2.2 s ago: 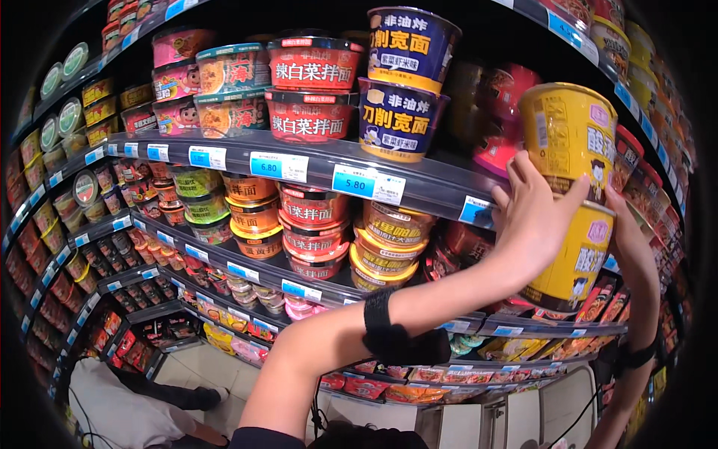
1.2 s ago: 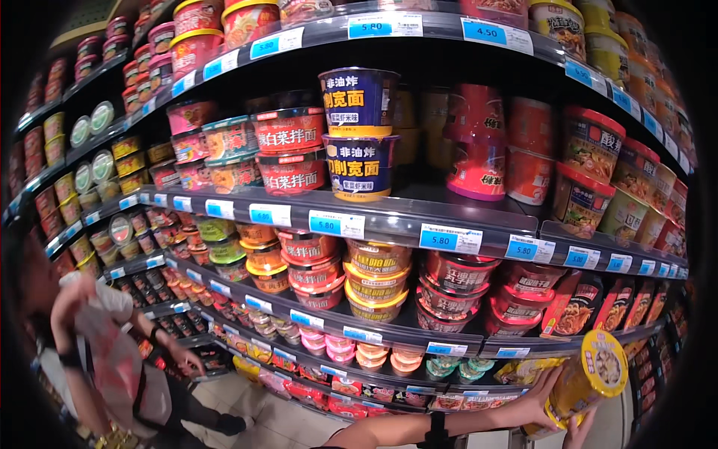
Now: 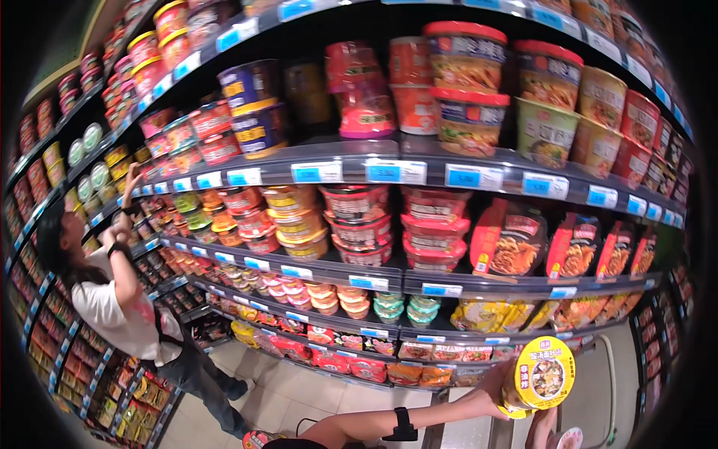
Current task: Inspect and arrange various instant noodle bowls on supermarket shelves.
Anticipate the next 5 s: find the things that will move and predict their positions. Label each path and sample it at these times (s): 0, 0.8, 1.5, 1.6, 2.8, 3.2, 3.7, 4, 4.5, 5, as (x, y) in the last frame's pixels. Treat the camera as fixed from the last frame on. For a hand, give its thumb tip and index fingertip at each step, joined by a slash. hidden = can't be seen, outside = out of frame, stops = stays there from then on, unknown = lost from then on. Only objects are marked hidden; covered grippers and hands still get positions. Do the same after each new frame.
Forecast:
stack of two yellow noodle cups: (536, 378) (540, 433) (545, 414) stops
pink noodle bowl with purple rim: (355, 67) (355, 67) (355, 67) (355, 67) (355, 67) (355, 67) (355, 67) (355, 67) (357, 66) (340, 64)
left hand: (515, 410)/(522, 362) (503, 448)/(519, 433) (512, 428)/(528, 416) (514, 429)/(528, 413) (268, 314)/(272, 307) (266, 236)/(272, 218) (317, 63)/(318, 73) (336, 60)/(345, 77) (346, 73)/(351, 75) (334, 78)/(342, 85)
right hand: (545, 396)/(550, 387) (535, 446)/(531, 440) (543, 429)/(542, 428) (540, 435)/(539, 433) (506, 315)/(497, 295) (399, 115)/(403, 126) (370, 56)/(386, 79) (377, 54)/(392, 90) (361, 55)/(393, 80) (350, 71)/(364, 74)

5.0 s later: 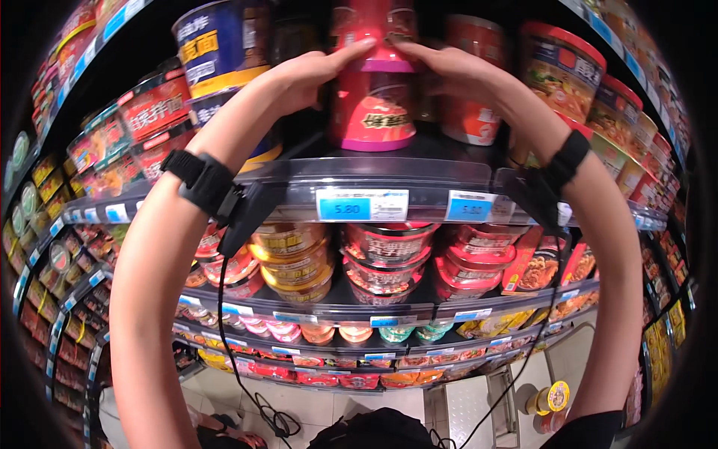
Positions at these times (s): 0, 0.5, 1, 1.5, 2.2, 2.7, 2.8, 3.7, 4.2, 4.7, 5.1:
pink noodle bowl with purple rim: (375, 31) (383, 23) (472, 85) (537, 299) (528, 308) (515, 321) (524, 331) (548, 364) (570, 311) (560, 309) (544, 332)
pink noodle bowl with purple rim: (375, 111) (375, 111) (372, 109) (370, 107) (354, 97) (348, 97) (348, 191) (395, 381) (415, 342) (410, 350) (413, 368)
left hand: (371, 50)/(360, 62) (381, 41)/(338, 30) (335, 31)/(374, 60) (378, 67)/(329, 60) (356, 52)/(344, 65) (266, 24)/(318, 40) (220, 110)/(289, 104) (377, 369)/(412, 365) (399, 362)/(425, 344) (398, 370)/(423, 350) (396, 374)/(418, 361)
right hand: (392, 43)/(393, 52) (385, 43)/(406, 24) (481, 157)/(498, 3) (591, 285)/(559, 247) (569, 292)/(532, 290) (560, 309)/(527, 306) (559, 316)/(526, 311) (587, 370)/(561, 354) (597, 308)/(578, 292) (585, 296)/(559, 285) (578, 317)/(552, 313)

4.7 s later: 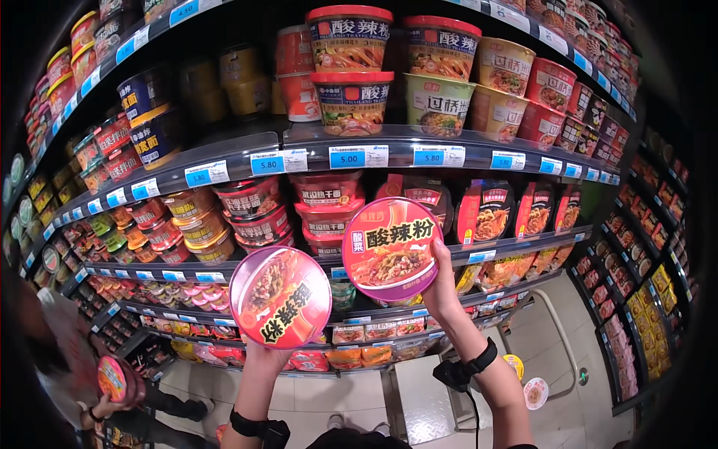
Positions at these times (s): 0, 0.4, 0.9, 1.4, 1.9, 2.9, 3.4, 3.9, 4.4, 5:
pink noodle bowl with purple rim: (393, 249) (392, 277) (379, 335) (372, 316) (308, 250) (373, 232) (384, 242) (368, 247) (373, 320) (465, 377)
pink noodle bowl with purple rim: (280, 296) (294, 319) (343, 343) (338, 330) (283, 313) (246, 232) (264, 237) (266, 262) (333, 328) (438, 394)
left hand: (255, 304)/(281, 292) (274, 320)/(297, 312) (324, 337)/(346, 336) (324, 333)/(326, 319) (264, 328)/(276, 318) (227, 260)/(240, 244) (247, 260)/(253, 243) (253, 280)/(257, 266) (327, 330)/(328, 317) (436, 373)/(438, 378)
right hand: (440, 239)/(416, 232) (445, 265)/(418, 264) (424, 315)/(401, 316) (418, 303)/(396, 303) (351, 226)/(333, 228) (413, 215)/(394, 212) (429, 225)/(408, 221) (417, 230)/(391, 229) (412, 315)/(388, 315) (475, 389)/(466, 384)

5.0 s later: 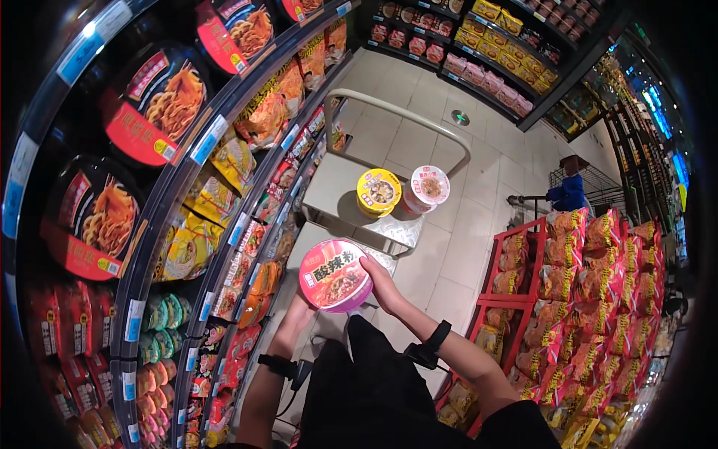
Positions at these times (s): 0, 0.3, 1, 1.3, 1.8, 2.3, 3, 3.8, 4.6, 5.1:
pink noodle bowl with purple rim: (335, 274) (324, 205) (334, 160) stops
pink noodle bowl with purple rim: (334, 303) (324, 228) (331, 184) stops
left hand: (312, 276)/(322, 270) (307, 211)/(319, 205) (314, 179)/(324, 180) (309, 198)/(314, 202) (260, 295)/(260, 283) unknown
right hand: (364, 258)/(352, 256) (347, 206)/(344, 201) (353, 179)/(353, 182) (350, 199)/(353, 202) (341, 232)/(339, 236) (224, 139)/(218, 143) unknown

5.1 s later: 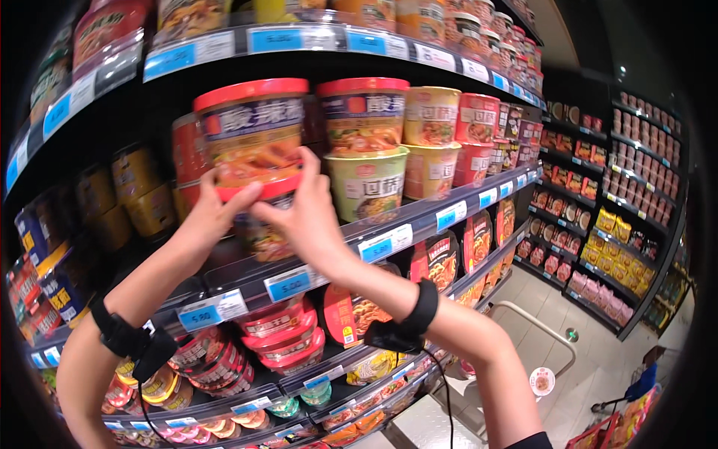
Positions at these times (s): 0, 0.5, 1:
stack of two red-lidded blue noodle bowls: (260, 168) (218, 173) (258, 164)
left hand: (255, 186)/(224, 171) (183, 176)/(195, 182) (230, 182)/(235, 197)
right hand: (253, 207)/(308, 149) (217, 221)/(280, 154) (257, 204)/(313, 149)

